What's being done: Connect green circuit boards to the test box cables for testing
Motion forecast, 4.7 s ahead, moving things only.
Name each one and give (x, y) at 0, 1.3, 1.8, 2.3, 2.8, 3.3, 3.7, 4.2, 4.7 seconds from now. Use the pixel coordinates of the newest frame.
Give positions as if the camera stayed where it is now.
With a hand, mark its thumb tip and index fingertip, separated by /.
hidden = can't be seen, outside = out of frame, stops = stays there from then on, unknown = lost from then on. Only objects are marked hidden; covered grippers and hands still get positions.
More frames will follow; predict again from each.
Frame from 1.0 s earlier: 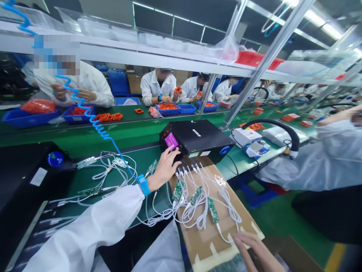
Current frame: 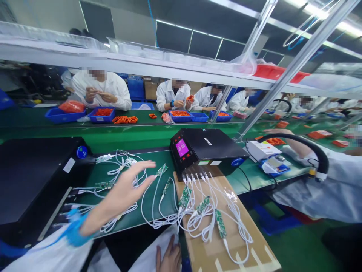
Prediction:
green circuit board: (103, 185) (103, 185) (103, 185) (103, 185) (103, 185) (100, 181) (99, 180) (103, 169) (110, 168)
bundle of white test cables: (110, 208) (110, 208) (110, 208) (110, 208) (110, 208) (110, 208) (108, 212) (108, 210) (118, 203)
left hand: (152, 179)/(155, 168) outside outside (0, 175)/outside outside (82, 192)/(79, 179) (88, 188)/(97, 190) (90, 186)/(96, 195) (107, 172)/(110, 175)

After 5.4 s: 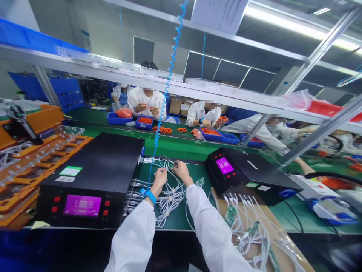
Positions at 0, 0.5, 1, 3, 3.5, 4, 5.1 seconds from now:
green circuit board: (173, 164) (171, 168) (177, 158) (163, 155) (167, 157) (164, 159) (168, 146)
green circuit board: (171, 165) (171, 170) (178, 158) hidden hidden hidden (168, 146)
green circuit board: (165, 159) hidden hidden (162, 158) (166, 159) (163, 160) (168, 147)
right hand: (173, 170)/(173, 167) (170, 169)/(170, 169) (174, 157)/(174, 160) (165, 158)/(163, 155) (165, 160)/(163, 155) (163, 159)/(161, 157) (160, 146)/(164, 144)

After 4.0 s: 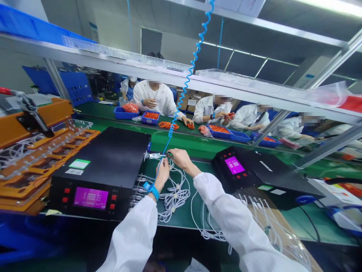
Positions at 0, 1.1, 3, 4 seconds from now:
green circuit board: (170, 155) (174, 142) (165, 151) (173, 139)
green circuit board: (169, 156) (174, 142) hidden (173, 140)
green circuit board: (154, 156) (154, 156) (163, 153) (171, 141)
left hand: (167, 159)/(169, 164) (167, 157)/(170, 162) (157, 154)/(161, 156) (170, 151)/(173, 157)
right hand: (169, 156)/(167, 153) (167, 142)/(170, 140) (165, 154)/(160, 148) (166, 141)/(168, 142)

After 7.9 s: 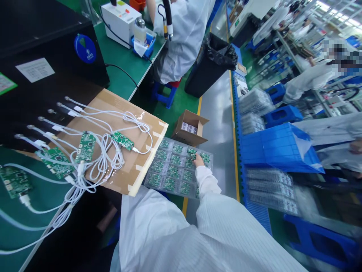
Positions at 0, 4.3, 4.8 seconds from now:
right hand: (194, 151)/(195, 151) (190, 162)/(190, 163) (191, 154)/(190, 151)

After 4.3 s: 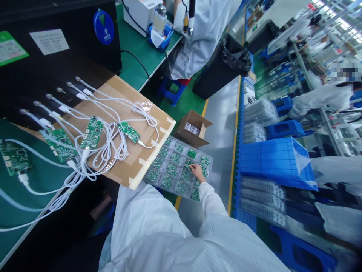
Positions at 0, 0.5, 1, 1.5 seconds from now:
right hand: (190, 162)/(190, 163) (192, 155)/(191, 151) (188, 157)/(190, 155) (124, 237)/(123, 232)

